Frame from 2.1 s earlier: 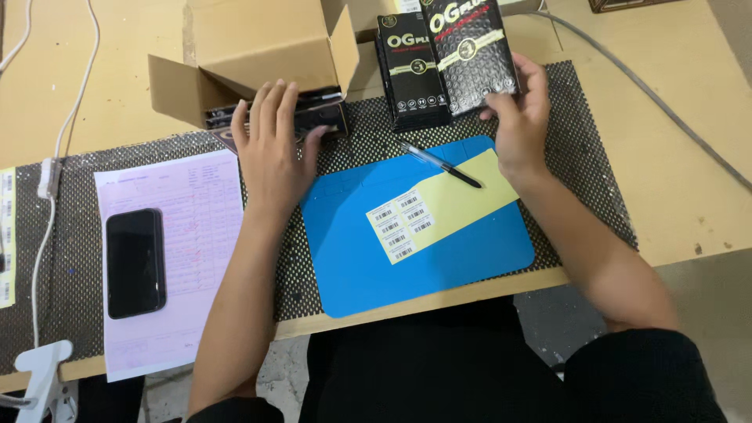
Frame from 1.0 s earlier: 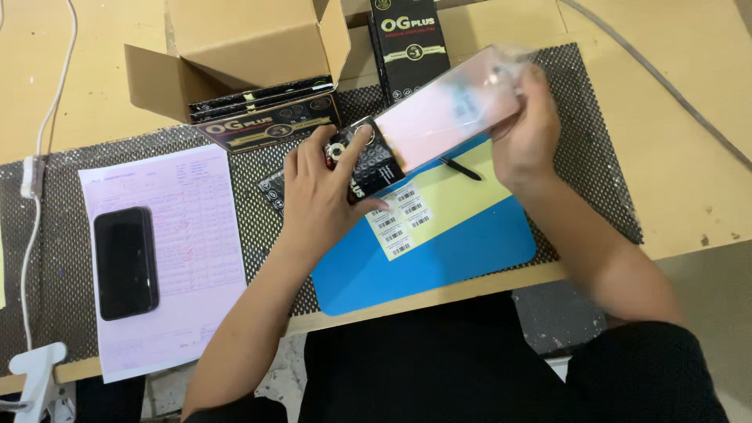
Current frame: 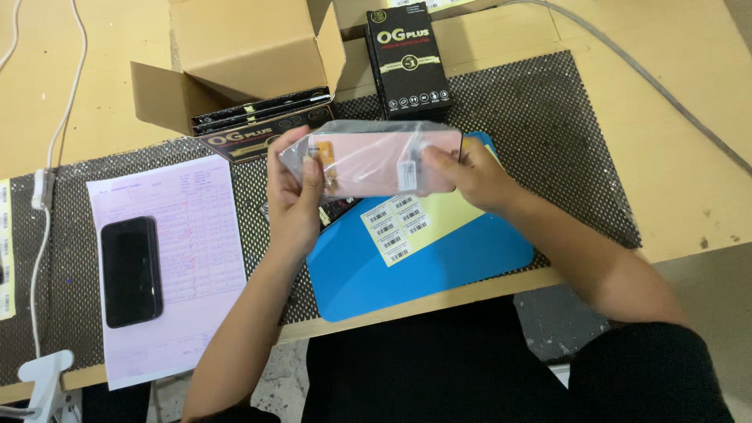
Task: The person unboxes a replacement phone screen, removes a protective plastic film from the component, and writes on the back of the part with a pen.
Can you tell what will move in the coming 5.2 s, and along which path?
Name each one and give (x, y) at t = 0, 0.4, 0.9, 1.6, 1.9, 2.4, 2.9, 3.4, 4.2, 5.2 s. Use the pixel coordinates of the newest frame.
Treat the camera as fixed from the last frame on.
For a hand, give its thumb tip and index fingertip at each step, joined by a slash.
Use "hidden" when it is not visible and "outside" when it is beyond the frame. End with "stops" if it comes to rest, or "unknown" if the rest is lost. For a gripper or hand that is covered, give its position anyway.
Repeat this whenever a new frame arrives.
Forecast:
clear plastic bag: (367, 157) (324, 136) (319, 176) (310, 174) stops
replacement phone screen: (385, 163) (428, 115) (450, 117) (401, 151) (429, 132) (424, 137) (421, 137) (420, 136) (426, 134) (468, 111)
left hand: (306, 160)/(298, 134) (254, 144)/(248, 126) (295, 166)/(277, 130) (378, 193)/(376, 193) (406, 223)/(407, 211) (375, 229)/(406, 230) (395, 228)/(405, 252) (405, 234)/(410, 228) (375, 217)/(381, 251) (405, 226)/(361, 181)
right hand: (421, 148)/(411, 157) (479, 81)/(462, 109) (494, 101)/(490, 108) (399, 202)/(390, 201) (425, 183)/(416, 186) (431, 180)/(423, 186) (430, 182)/(420, 187) (428, 179)/(424, 187) (432, 175)/(427, 185) (437, 169)/(432, 180)

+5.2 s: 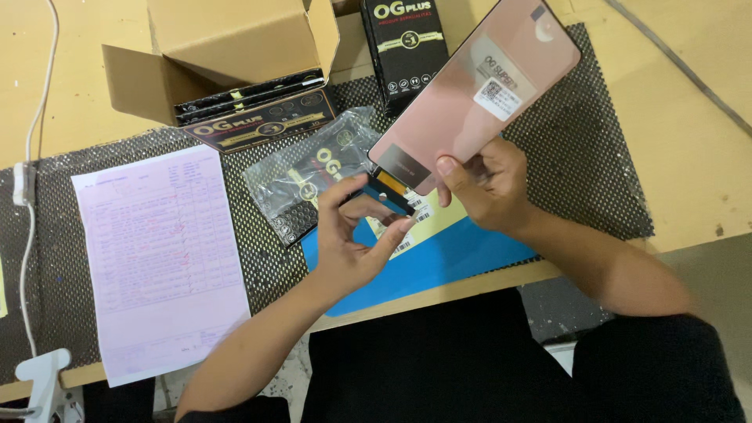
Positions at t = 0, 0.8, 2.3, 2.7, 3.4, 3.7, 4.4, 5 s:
replacement phone screen: (475, 96) (466, 99) (391, 196) (407, 167) (381, 123) (403, 134) (343, 85) (369, 101)
clear OG Plus protective film: hidden hidden hidden hidden (381, 123) (407, 142) (427, 172) (416, 190)
left hand: (407, 222)/(360, 175) (404, 222)/(405, 209) (377, 225)/(403, 234) (385, 209)/(403, 203) (347, 169)/(334, 144) (392, 204)/(378, 163) (350, 175)/(309, 132) (350, 177)/(303, 126)
right hand: (441, 160)/(435, 172) (438, 164)/(435, 179) (415, 206)/(408, 232) (420, 181)/(418, 218) (457, 91)/(455, 75) (449, 105)/(447, 101) (495, 130)/(498, 133) (480, 156)/(480, 154)

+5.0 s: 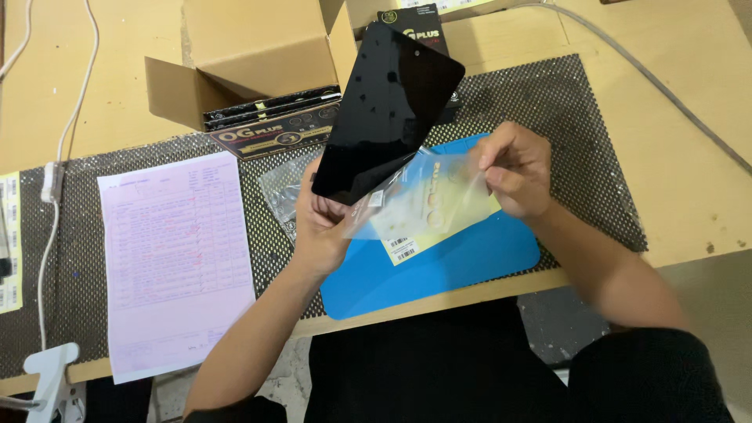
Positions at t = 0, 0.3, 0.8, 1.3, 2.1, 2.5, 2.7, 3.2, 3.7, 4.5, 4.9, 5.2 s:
replacement phone screen: (383, 115) (367, 108) (383, 135) (423, 187) (397, 133) (387, 116) (390, 116) (394, 147) (426, 187) (400, 158) (397, 127) (399, 127)
clear OG Plus protective film: (423, 197) (394, 207) (401, 143) (423, 170) (413, 152) (427, 173) (425, 171) (409, 149) (422, 168) (416, 151) (419, 156) (422, 154)
left hand: (362, 183)/(321, 135) (362, 181)/(318, 129) (373, 187)/(351, 133) (367, 185)/(395, 183) (375, 194)/(364, 158) (377, 198)/(349, 144) (374, 192)/(350, 141) (376, 191)/(369, 160) (368, 183)/(350, 210) (357, 173)/(373, 163) (374, 191)/(360, 147) (380, 192)/(364, 150)
right hand: (483, 167)/(483, 166) (453, 196)/(454, 195) (474, 130)/(479, 134) (480, 116)/(491, 132) (488, 119)/(491, 122) (496, 115)/(492, 118) (498, 118)/(494, 121) (488, 122)/(490, 127) (483, 121)/(485, 130) (479, 125)/(483, 132) (490, 112)/(489, 114) (501, 118)/(499, 123)

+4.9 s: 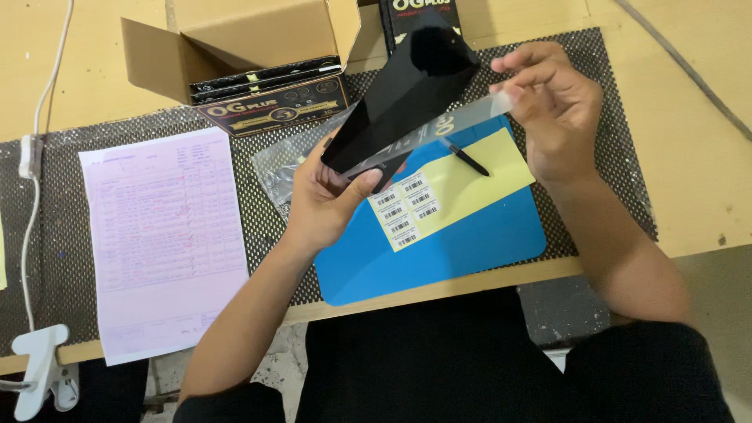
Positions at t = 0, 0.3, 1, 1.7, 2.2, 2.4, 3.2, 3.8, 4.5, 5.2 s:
replacement phone screen: (402, 103) (404, 103) (410, 121) (401, 111) (408, 115) (413, 119) (415, 145) (405, 169) (406, 171) (387, 150)
clear OG Plus protective film: (425, 136) (429, 134) (423, 123) (401, 111) (408, 115) (413, 119) (415, 145) (405, 169) (406, 171) (387, 150)
left hand: (376, 173)/(361, 125) (382, 174)/(365, 129) (387, 180)/(380, 147) (369, 173)/(363, 140) (382, 178)/(370, 137) (386, 180)/(377, 142) (403, 177)/(401, 180) (400, 185)/(399, 202) (404, 196)/(408, 192) (362, 172)/(387, 190)
right hand: (505, 88)/(504, 91) (517, 96)/(515, 101) (536, 64)/(530, 69) (420, 154)/(398, 145) (510, 75)/(482, 46) (433, 134)/(417, 123) (427, 156)/(405, 141) (420, 174)/(402, 172) (421, 175)/(402, 171) (426, 155)/(403, 143)

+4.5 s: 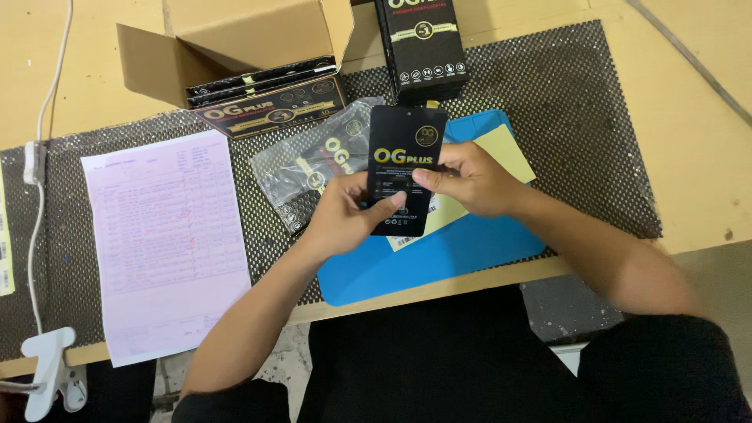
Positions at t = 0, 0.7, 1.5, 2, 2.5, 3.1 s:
replacement phone screen: (404, 170) (385, 150) (384, 146) (392, 155) (430, 187) (356, 135)
clear OG Plus protective film: (404, 170) (385, 150) (384, 146) (392, 155) (430, 187) (356, 135)
left hand: (403, 196)/(406, 192) (360, 172)/(386, 190) (358, 175)/(383, 186) (367, 179)/(392, 199) (407, 199)/(410, 228) (350, 167)/(374, 184)
right hand: (420, 174)/(401, 171) (423, 154)/(401, 142) (412, 178)/(396, 165) (449, 129)/(425, 169) (450, 125)/(459, 147) (402, 180)/(404, 178)

